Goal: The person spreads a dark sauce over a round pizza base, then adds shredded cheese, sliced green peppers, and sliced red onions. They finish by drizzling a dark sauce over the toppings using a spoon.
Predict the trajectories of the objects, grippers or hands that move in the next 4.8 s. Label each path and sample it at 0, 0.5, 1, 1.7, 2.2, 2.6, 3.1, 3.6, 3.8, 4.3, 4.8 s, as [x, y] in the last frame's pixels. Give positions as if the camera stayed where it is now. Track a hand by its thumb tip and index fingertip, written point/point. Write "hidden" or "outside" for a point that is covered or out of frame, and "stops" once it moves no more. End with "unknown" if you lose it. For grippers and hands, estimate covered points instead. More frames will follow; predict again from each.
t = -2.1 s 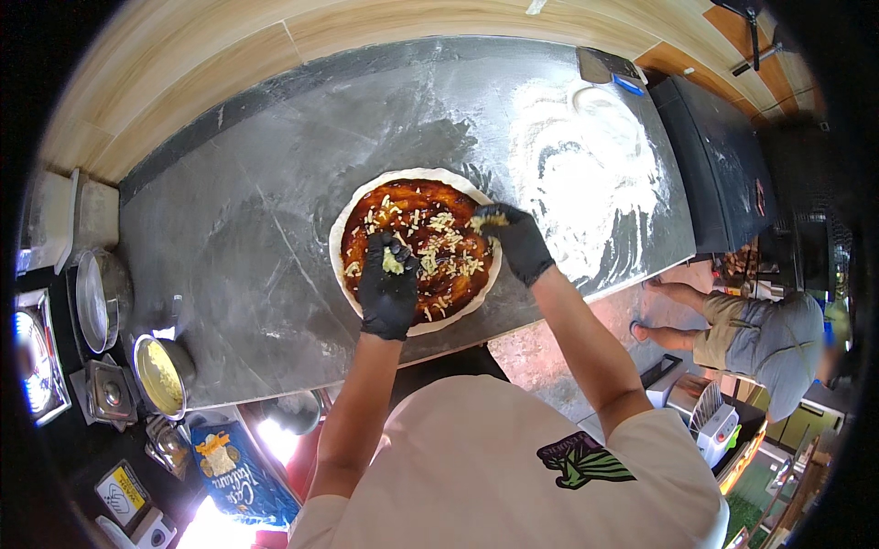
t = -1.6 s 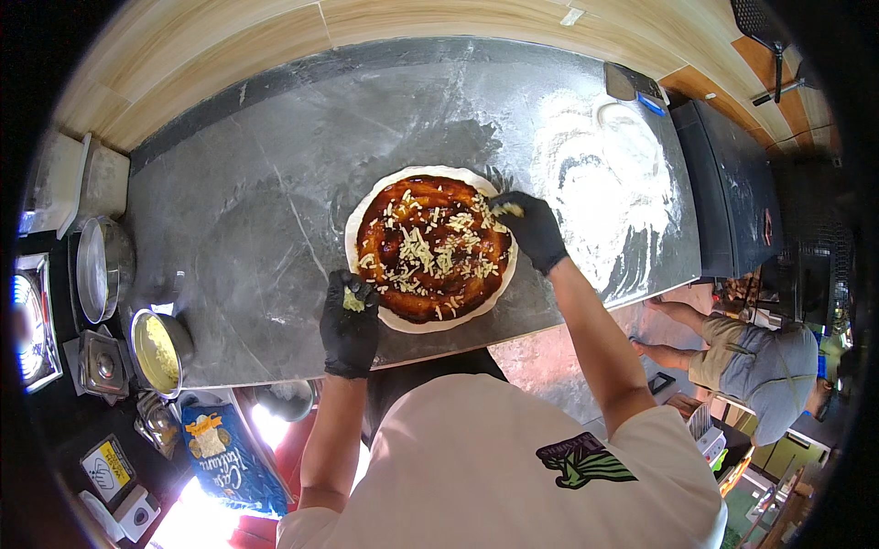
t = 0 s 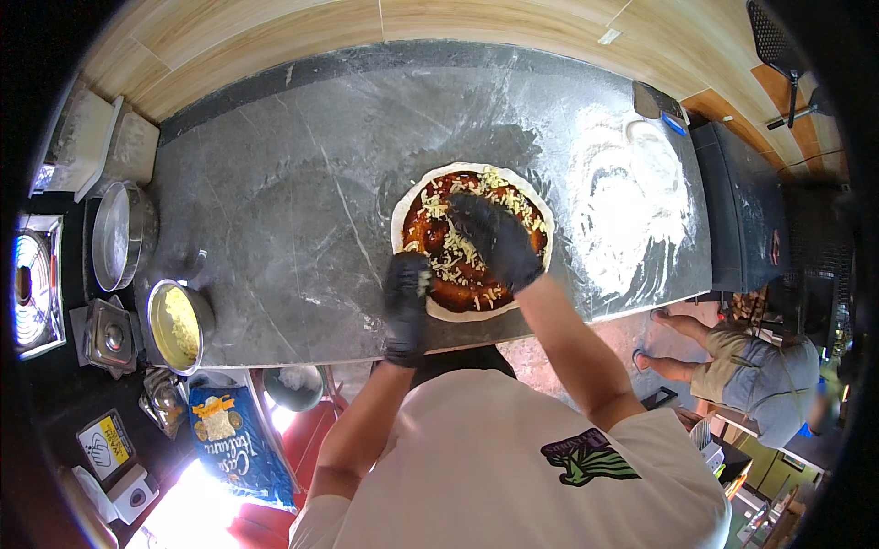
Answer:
handful of shredded cheese: [420, 281] [458, 227] [418, 228] hidden hidden hidden hidden hidden hidden hidden hidden
handful of shredded cheese: hidden hidden hidden hidden hidden hidden [205, 339] [207, 338] [211, 338] [191, 310] [250, 318]
left hand: [418, 271]/[426, 260] [433, 205]/[438, 197] [404, 253]/[406, 220] [484, 280]/[444, 220] [284, 325]/[257, 302] [185, 337]/[179, 326] [176, 317]/[176, 305] [173, 309]/[178, 298] [172, 309]/[176, 298] [169, 329]/[165, 321] [246, 305]/[241, 280]
right hand: [468, 214]/[453, 200] [460, 225]/[451, 211] [432, 247]/[421, 240] [511, 253]/[502, 235] [357, 249]/[347, 240] [173, 321]/[167, 312] [204, 341]/[195, 335] [210, 350]/[212, 344] [214, 358]/[217, 341] [175, 306]/[192, 309] [244, 288]/[238, 284]

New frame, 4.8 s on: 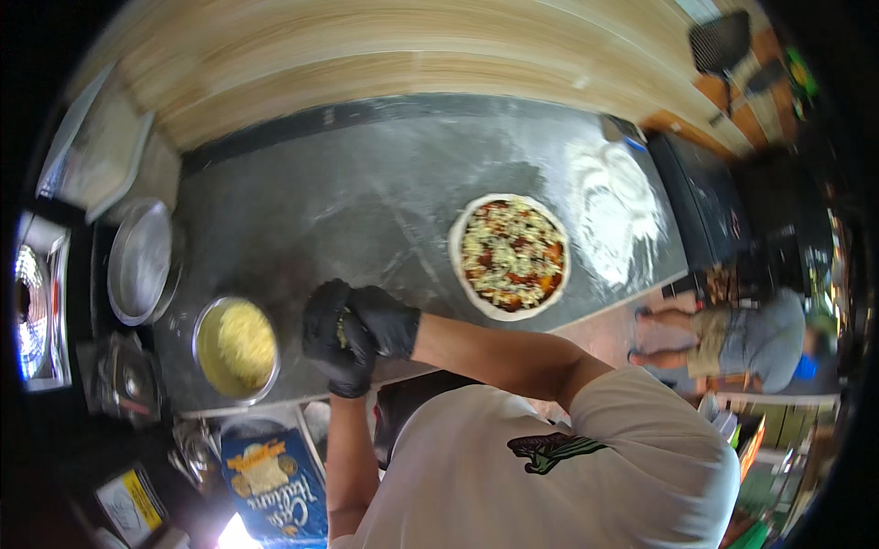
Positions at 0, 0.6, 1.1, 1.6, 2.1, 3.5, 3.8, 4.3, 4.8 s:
handful of shredded cheese: [342, 331] [517, 259] [462, 263] [441, 274] [423, 286] [451, 290] [496, 282] [535, 264] [529, 233]
left hand: [352, 311]/[345, 287] [498, 243]/[509, 239] [446, 250]/[457, 243] [436, 264]/[442, 254] [409, 275]/[418, 268] [442, 279]/[450, 272] [498, 264]/[505, 266] [510, 224]/[506, 232] [482, 238]/[485, 224]
right hand: [326, 305]/[314, 305] [553, 256]/[545, 250] [538, 258]/[535, 250] [515, 215]/[513, 208] [507, 229]/[502, 224] [517, 281]/[502, 265] [517, 267]/[502, 263] [536, 249]/[525, 247] [530, 238]/[522, 229]

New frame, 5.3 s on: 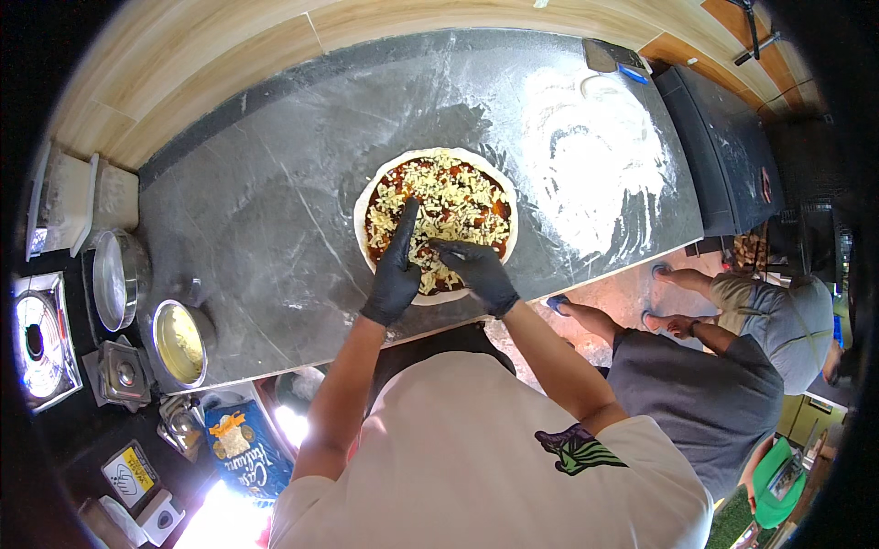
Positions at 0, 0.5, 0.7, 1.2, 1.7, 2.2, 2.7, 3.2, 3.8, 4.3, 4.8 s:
left hand: [413, 268]/[419, 203] [410, 220]/[411, 208] [409, 181]/[414, 170] [423, 178]/[438, 164] [426, 169]/[442, 146] [349, 184]/[353, 173] [387, 193]/[392, 179] [480, 400]/[490, 393] [526, 482]/[527, 476] [538, 524]/[540, 518] [536, 527]/[538, 522]
right hand: [445, 256]/[437, 241] [486, 213]/[480, 202] [529, 190]/[528, 185] [525, 189]/[520, 187] [504, 198]/[499, 191] [481, 177]/[473, 168] [493, 215]/[487, 196] [491, 447]/[498, 442] outside outside outside

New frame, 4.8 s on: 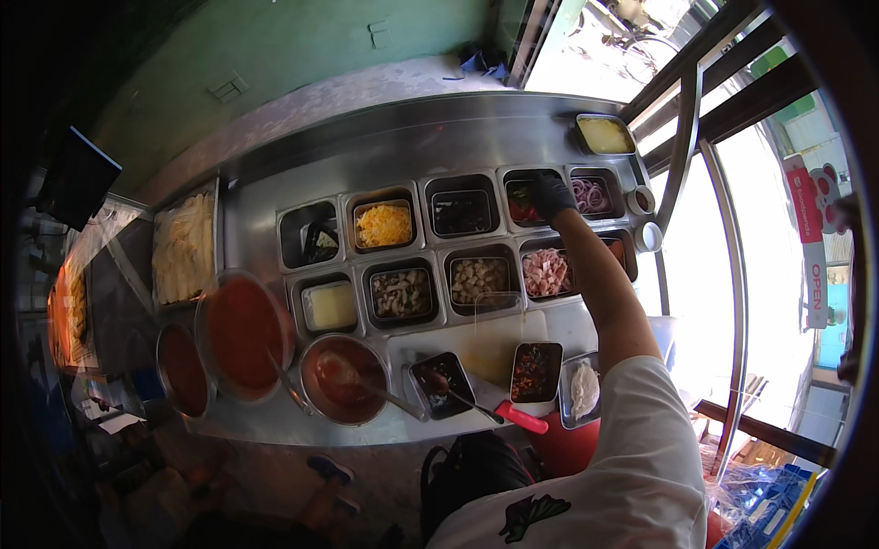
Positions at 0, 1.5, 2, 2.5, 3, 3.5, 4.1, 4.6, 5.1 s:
bunch of green pepper slices: [526, 194] outside outside outside outside outside outside outside outside
left hand: [331, 476]/[328, 468] outside outside outside outside outside outside outside outside
right hand: [534, 186]/[534, 180] outside outside outside outside outside outside outside outside

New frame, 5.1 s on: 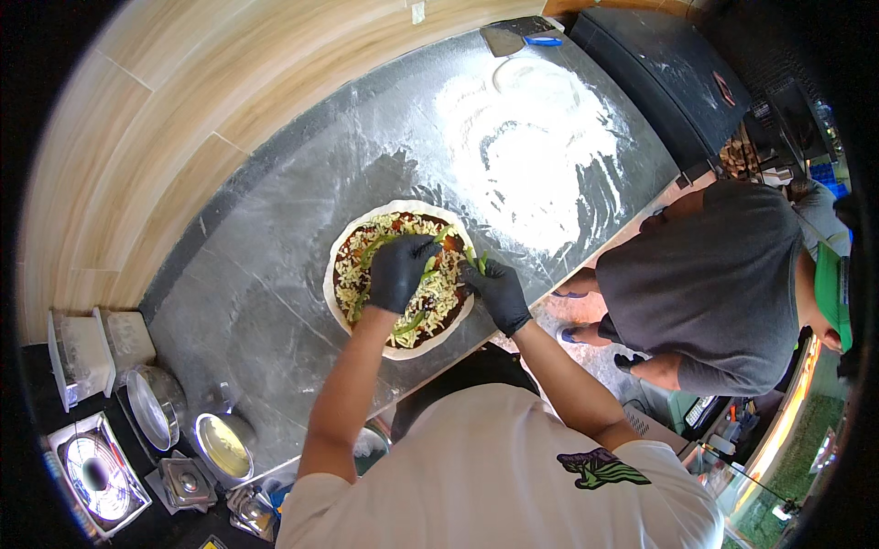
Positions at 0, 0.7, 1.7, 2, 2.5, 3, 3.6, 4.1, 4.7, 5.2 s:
bunch of green pepper slices: [475, 262] [460, 276] [450, 280] [452, 278] [397, 277] stops
left hand: [439, 247]/[432, 241] [393, 234]/[392, 228] [448, 306]/[442, 297] [411, 308]/[410, 302] [394, 323]/[383, 325] [419, 373]/[416, 365] [537, 440]/[532, 433] [600, 514]/[596, 508] [592, 530]/[588, 524] [594, 533]/[590, 527]
right hand: [464, 271]/[461, 267] [458, 280]/[454, 268] [444, 283]/[427, 279] [450, 271]/[429, 274] [423, 230]/[415, 211] [498, 269]/[499, 249] outside outside outside outside

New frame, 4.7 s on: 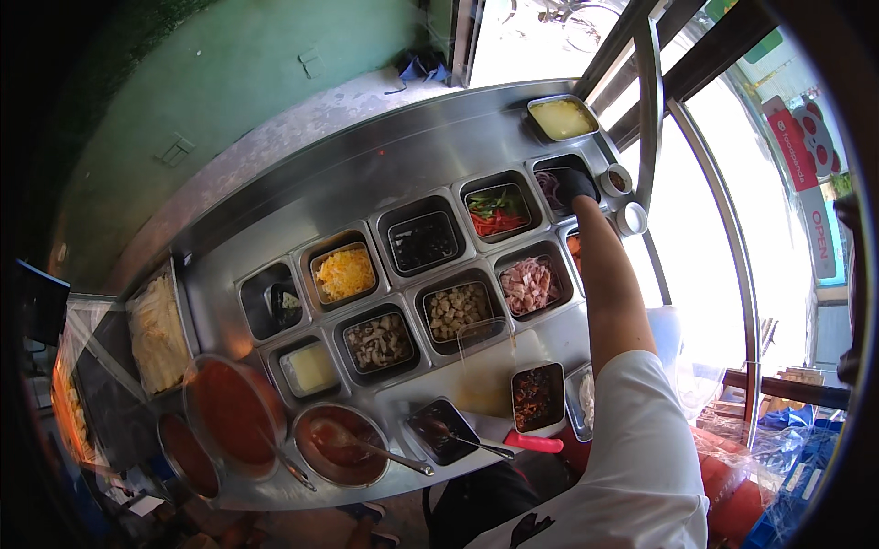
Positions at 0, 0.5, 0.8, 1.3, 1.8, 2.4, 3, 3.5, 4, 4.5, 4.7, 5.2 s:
bunch of red onion rings: [555, 187] [566, 179] [580, 174] [554, 293] outside outside outside outside outside outside outside outside
left hand: [390, 512]/[394, 508] [391, 522]/[395, 516] [397, 542]/[401, 533] [407, 540]/[400, 531] outside outside outside outside outside outside outside outside
right hand: [560, 183]/[556, 175] [573, 169]/[568, 158] [579, 160]/[581, 155] [558, 256]/[534, 236] outside outside outside outside outside outside stops

